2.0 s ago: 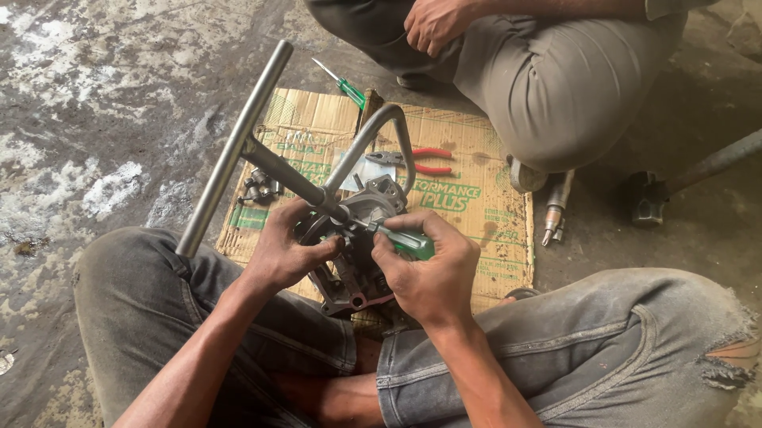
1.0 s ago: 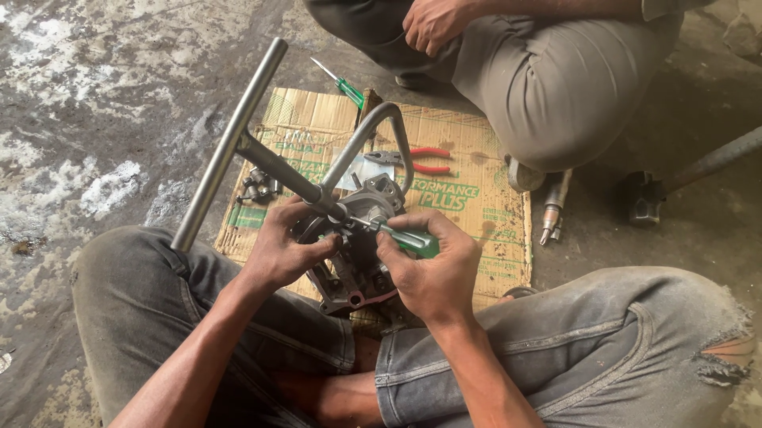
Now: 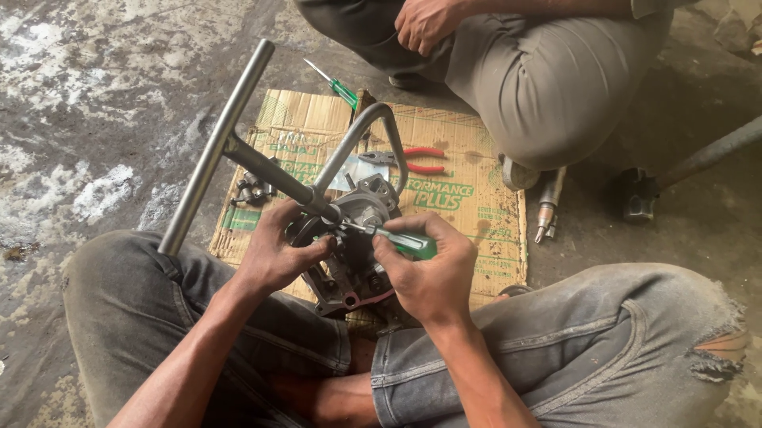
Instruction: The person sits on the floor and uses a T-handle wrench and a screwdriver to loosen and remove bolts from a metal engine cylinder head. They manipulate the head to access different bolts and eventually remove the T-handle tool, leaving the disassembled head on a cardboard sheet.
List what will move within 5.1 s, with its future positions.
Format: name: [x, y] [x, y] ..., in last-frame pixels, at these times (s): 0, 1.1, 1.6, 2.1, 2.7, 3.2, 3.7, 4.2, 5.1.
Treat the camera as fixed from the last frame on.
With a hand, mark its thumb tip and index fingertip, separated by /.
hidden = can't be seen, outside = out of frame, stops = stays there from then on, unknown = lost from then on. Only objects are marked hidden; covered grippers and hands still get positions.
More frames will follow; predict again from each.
green-handled screwdriver: [399, 240] [453, 202] [413, 209] [406, 213] stops
metal engine cylinder head: [350, 250] [371, 253] [357, 252] stops
T-handle steel clamp tool: [292, 184] [321, 192] [308, 196] [308, 201] [308, 199] [308, 201] [314, 198] stops
left hand: [328, 244]/[331, 211] [310, 216]/[334, 219] [319, 228]/[332, 214] [299, 252]/[296, 244] [291, 228]/[292, 215] [297, 238]/[295, 227] [308, 252]/[311, 246] [319, 270]/[321, 261] [315, 244]/[323, 236]
right hand: [381, 237]/[388, 226] [438, 199]/[450, 190] [397, 201]/[408, 195] [394, 206]/[406, 201] stops

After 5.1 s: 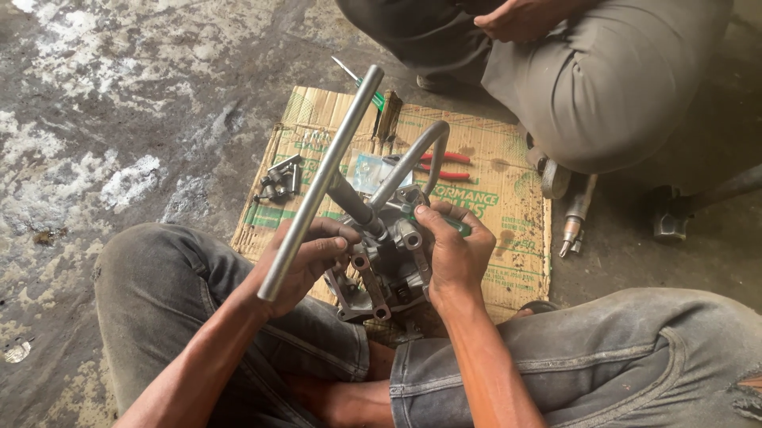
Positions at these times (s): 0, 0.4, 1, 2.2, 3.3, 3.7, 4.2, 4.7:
green-handled screwdriver: [436, 218] [436, 219] [437, 217] [441, 216] [428, 253] [432, 252] stops
T-handle steel clamp tool: [346, 197] [345, 195] [342, 194] [334, 197] [325, 186] [318, 178] [336, 189] [324, 181]
left hand: [340, 244]/[348, 235] [335, 230]/[344, 221] [348, 229]/[343, 221] [356, 243]/[372, 227] [377, 258]/[374, 226] [370, 254]/[365, 225] stops
right hand: [422, 210]/[431, 204] [421, 209]/[430, 203] [421, 209]/[429, 203] [424, 209]/[431, 201] [408, 245]/[424, 240] stops

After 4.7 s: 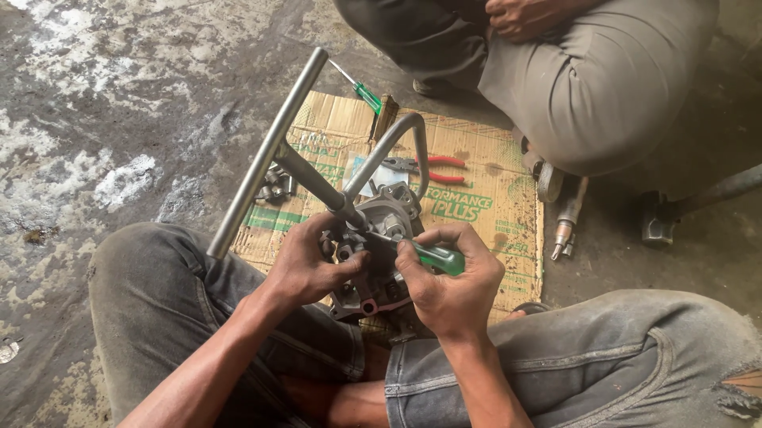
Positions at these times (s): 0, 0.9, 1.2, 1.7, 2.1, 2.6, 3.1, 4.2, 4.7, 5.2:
green-handled screwdriver: [426, 252] [427, 250] [425, 250] [427, 251] [425, 252] [424, 252] [418, 250] [426, 231] stops
T-handle steel clamp tool: [318, 183] [325, 184] [327, 185] [327, 184] [325, 182] [322, 180] [319, 181] [332, 188] [325, 183] [326, 181]
right hand: [404, 243]/[420, 239] [404, 240]/[421, 238] [403, 241]/[418, 238] [406, 242]/[419, 238] [403, 243]/[416, 241] [402, 245]/[415, 241] [400, 241]/[413, 232] [405, 234]/[421, 202] [407, 230]/[424, 206] [413, 231]/[428, 212]

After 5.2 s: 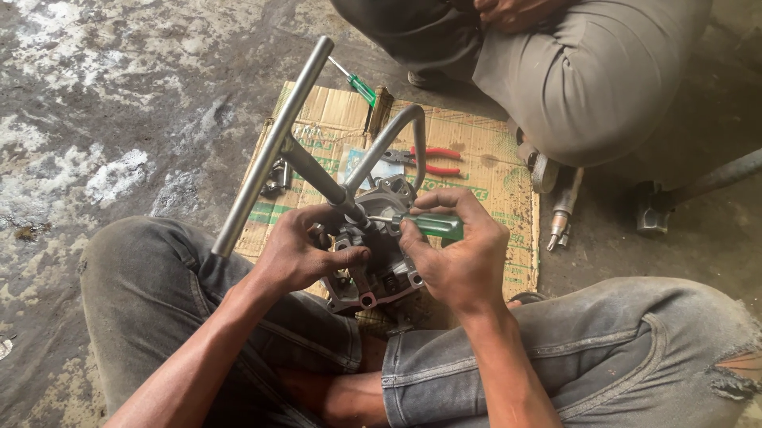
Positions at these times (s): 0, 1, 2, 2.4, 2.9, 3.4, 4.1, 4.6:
green-handled screwdriver: [423, 222] [415, 227] [413, 231] [411, 227] [413, 231] stops
T-handle steel clamp tool: [318, 174] [318, 173] [316, 174] [317, 173] [317, 174] [306, 169] [304, 166] [312, 171]
right hand: [406, 222]/[420, 203] [399, 225]/[411, 211] [396, 228]/[408, 217] [397, 223]/[406, 213] [400, 229]/[411, 217] [393, 234]/[403, 221] stops

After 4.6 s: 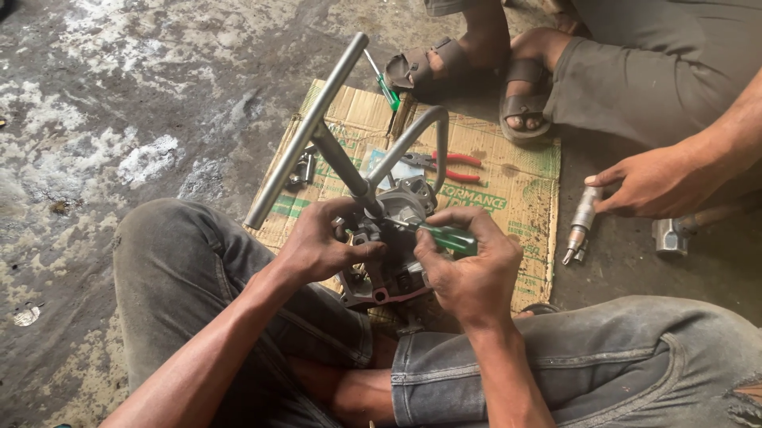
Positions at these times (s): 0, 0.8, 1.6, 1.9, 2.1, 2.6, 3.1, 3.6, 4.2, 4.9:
green-handled screwdriver: [437, 234] [435, 236] [492, 203] [410, 302] [408, 280] [390, 318] [392, 300] [391, 302] [396, 300] [441, 278]
T-handle steel clamp tool: [343, 164] [347, 164] [360, 170] [379, 186] [368, 183] [354, 170] [349, 167] [365, 172] [345, 167] [342, 164]
right hand: [422, 231]/[431, 221] [421, 229]/[435, 219] [488, 178]/[528, 153] [399, 265]/[405, 214] [392, 276]/[393, 213] [387, 275]/[390, 225] [374, 270]/[361, 222] [378, 271]/[380, 236] [385, 270]/[381, 215] [434, 253]/[435, 198]

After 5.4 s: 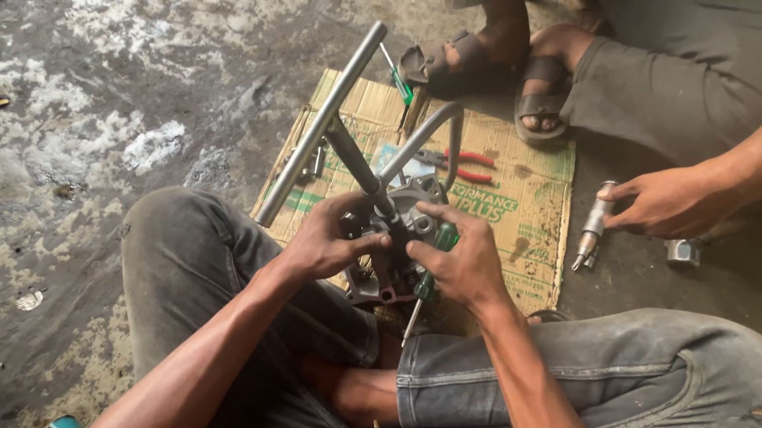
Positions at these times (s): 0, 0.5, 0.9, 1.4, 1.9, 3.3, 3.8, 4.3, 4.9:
green-handled screwdriver: [429, 279] [437, 279] [446, 272] [439, 274] [431, 269] [485, 199] [461, 259] [461, 228] [506, 190]
metal engine cylinder head: [394, 243] [397, 246] [395, 249] [391, 249] [389, 246] [399, 245] [408, 258] [398, 259] [396, 267]
T-handle steel clamp tool: [355, 158] [354, 153] [359, 165] [356, 163] [351, 162] [382, 159] [436, 190] [425, 120] [426, 120]
left hand: [388, 242]/[384, 210] [387, 241]/[384, 202] [389, 246]/[387, 210] [387, 246]/[385, 207] [385, 238]/[383, 201] [395, 226]/[394, 204] [406, 246]/[370, 197] [401, 221]/[369, 204] [391, 219]/[350, 232]
right hand: [414, 248]/[421, 208] [407, 245]/[391, 200] [406, 245]/[391, 206] [407, 245]/[391, 203] [408, 243]/[389, 200] [454, 195]/[455, 191] [417, 282]/[454, 274] [438, 251]/[463, 258] [448, 196]/[471, 181]

